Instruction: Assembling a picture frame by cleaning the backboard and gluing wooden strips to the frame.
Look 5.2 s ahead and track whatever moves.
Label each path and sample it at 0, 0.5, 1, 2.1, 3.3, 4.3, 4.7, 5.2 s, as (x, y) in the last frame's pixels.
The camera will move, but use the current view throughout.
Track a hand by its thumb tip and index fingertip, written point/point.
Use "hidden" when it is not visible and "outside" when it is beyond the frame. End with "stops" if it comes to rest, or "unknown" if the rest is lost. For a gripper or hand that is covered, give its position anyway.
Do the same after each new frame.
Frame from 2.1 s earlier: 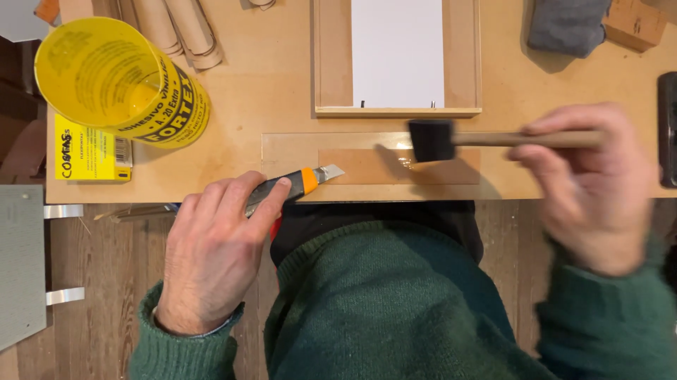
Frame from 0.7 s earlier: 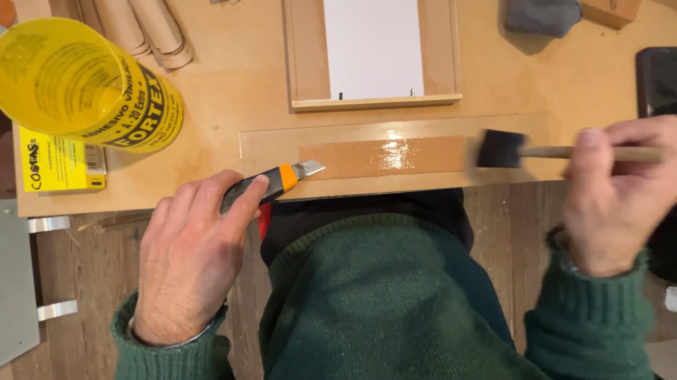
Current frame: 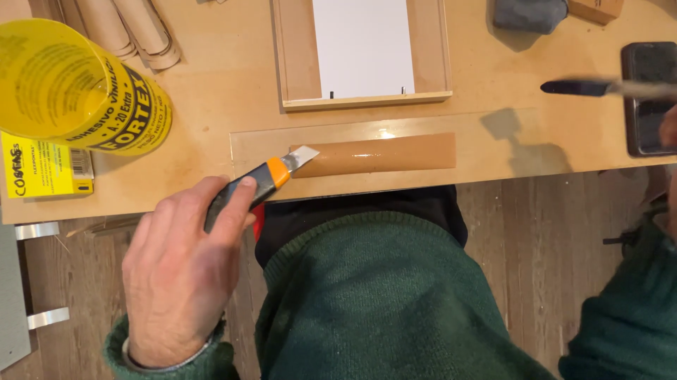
black foam brush with wooden handle: (455, 131) (417, 112) (244, 156) (254, 167) (521, 158) (547, 139) (437, 168) (318, 136)
black and orange utility knife: (250, 188) (368, 203) (359, 202) (361, 206) (270, 208) (267, 205) (198, 192) (178, 189)
left hand: (240, 223)/(250, 181) (368, 239)/(374, 195) (372, 242)/(373, 199) (371, 241)/(371, 201) (280, 234)/(267, 207) (272, 231)/(259, 208) (208, 214)/(191, 201) (199, 207)/(175, 188)

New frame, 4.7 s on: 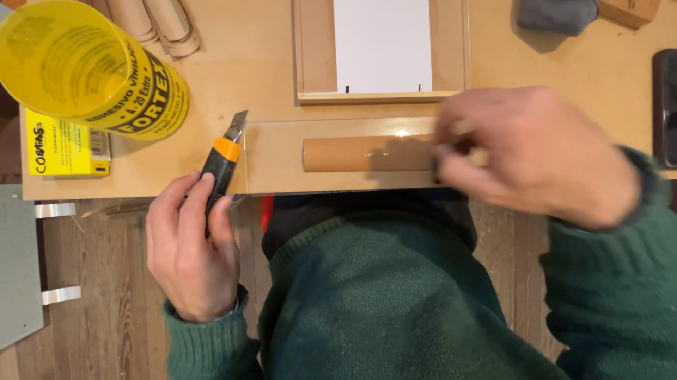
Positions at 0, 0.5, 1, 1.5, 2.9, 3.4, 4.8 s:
black foam brush with wooden handle: (457, 160) (348, 119) (275, 129) (248, 71) (28, 70) stops
black and orange utility knife: (217, 173) (189, 172) (181, 178) (137, 187) (188, 160) stops
left hand: (222, 198)/(207, 183) (214, 191)/(192, 171) (207, 189)/(182, 170) (204, 189)/(174, 167) (245, 197)/(228, 182) (262, 197)/(244, 179) (268, 203)/(254, 187)
right hand: (451, 137)/(455, 131) (340, 136)/(353, 133) (277, 143)/(295, 143) (270, 111)/(295, 95) (556, 123)/(495, 151) (538, 143)/(484, 155) (495, 172)/(501, 151)

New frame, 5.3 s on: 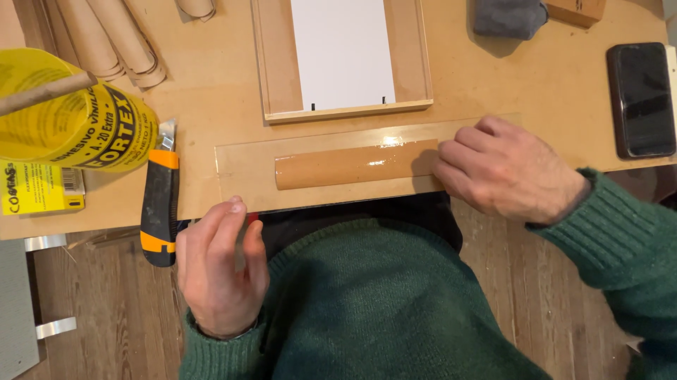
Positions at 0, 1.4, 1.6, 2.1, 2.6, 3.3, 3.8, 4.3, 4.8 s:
brown paper tape strip: (358, 165) (355, 96) (354, 87) (355, 90) stops
left hand: (252, 219)/(235, 203) (261, 105)/(254, 83) (263, 100)/(255, 76) (264, 100)/(252, 74) (268, 103)/(248, 77) (267, 106)/(249, 78) (268, 107)/(250, 80) stops
right hand: (451, 172)/(447, 162) (451, 66)/(446, 71) (451, 54)/(444, 60) (433, 71)/(439, 59) (436, 75)/(439, 60) stops

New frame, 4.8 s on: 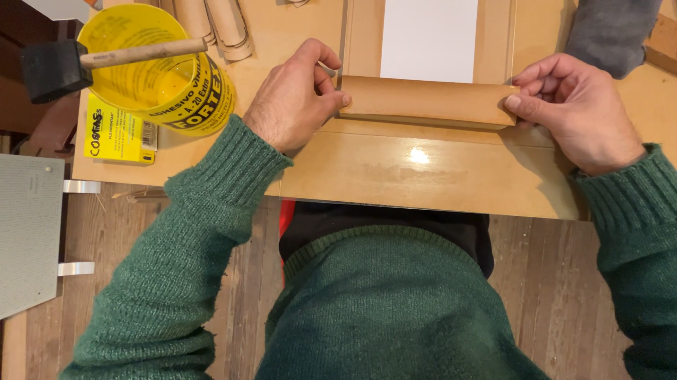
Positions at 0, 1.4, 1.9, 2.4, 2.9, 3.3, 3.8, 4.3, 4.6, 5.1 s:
brown paper tape strip: (426, 100) (428, 101) (427, 99) (425, 101) (423, 101) (420, 100) (421, 99) (420, 100) (420, 99) (409, 104)
left hand: (342, 97)/(331, 69) (324, 99)/(330, 102) (318, 53)/(328, 37) (399, 190)/(373, 125) (443, 199)/(414, 129) (360, 171)/(316, 109) (458, 199)/(447, 123) (464, 200)/(458, 126) (460, 202)/(457, 127) (520, 250)/(509, 180)
right hand: (513, 99)/(519, 86) (515, 97)/(521, 83) (518, 96)/(520, 84) (512, 100)/(516, 86) (512, 101)/(516, 86) (508, 96)/(513, 83) (511, 96)/(516, 82) (502, 111)/(515, 89) (502, 112)/(515, 88) (487, 109)/(508, 81)

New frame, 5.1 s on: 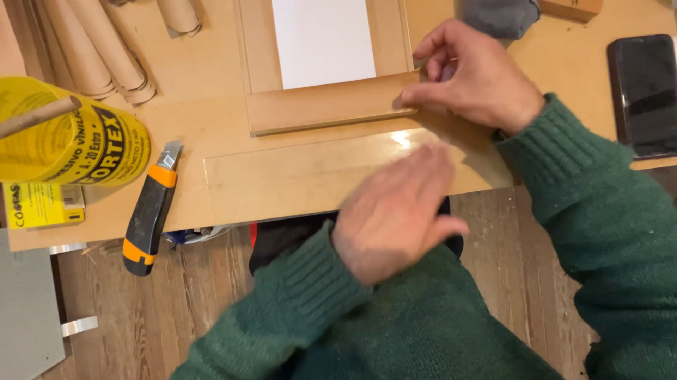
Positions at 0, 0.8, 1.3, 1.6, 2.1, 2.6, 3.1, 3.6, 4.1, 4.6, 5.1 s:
left hand: (461, 227)/(435, 160) (343, 223)/(319, 234) (350, 224)/(329, 230) (351, 225)/(331, 231) (305, 227)/(269, 239) (194, 122)/(178, 102) (195, 100)/(190, 92) (376, 335)/(368, 198) outside/(227, 114) outside/(213, 100) outside/(405, 189)
right hand: (409, 91)/(423, 58) (411, 113)/(432, 32) (267, 132)/(257, 61) (255, 92)/(252, 31) (357, 48)/(355, 30) (522, 46)/(504, 103) (449, 113)/(453, 97) (372, 255)/(362, 113) (357, 370)/(321, 257) outside/(321, 203) (367, 309)/(338, 215)

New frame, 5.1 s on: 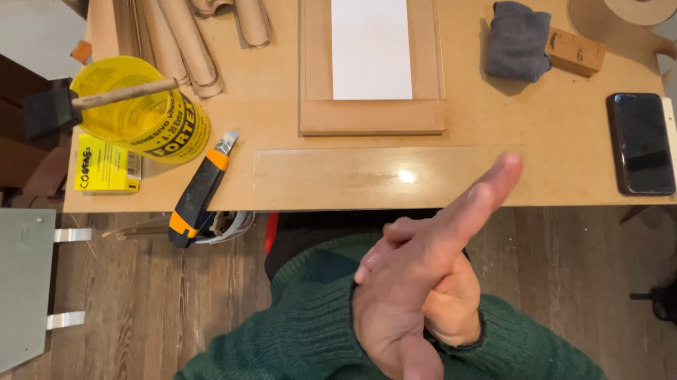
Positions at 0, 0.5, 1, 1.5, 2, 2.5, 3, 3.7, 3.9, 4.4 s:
left hand: (410, 372)/(463, 178) (398, 302)/(411, 177) (476, 327)/(471, 243) (360, 176)/(352, 173) (291, 90)/(282, 103) (297, 90)/(290, 110) (297, 93)/(290, 105) (299, 129)/(288, 129) (304, 129)/(289, 127) (306, 107)/(283, 116)
right hand: (411, 287)/(379, 215) (407, 296)/(379, 257) (483, 247)/(444, 213) (461, 152)/(469, 144) (426, 139)/(430, 129) (338, 135)/(341, 129) (363, 139)/(366, 134) (549, 146)/(566, 142) (558, 150)/(573, 147) (568, 143)/(579, 149)

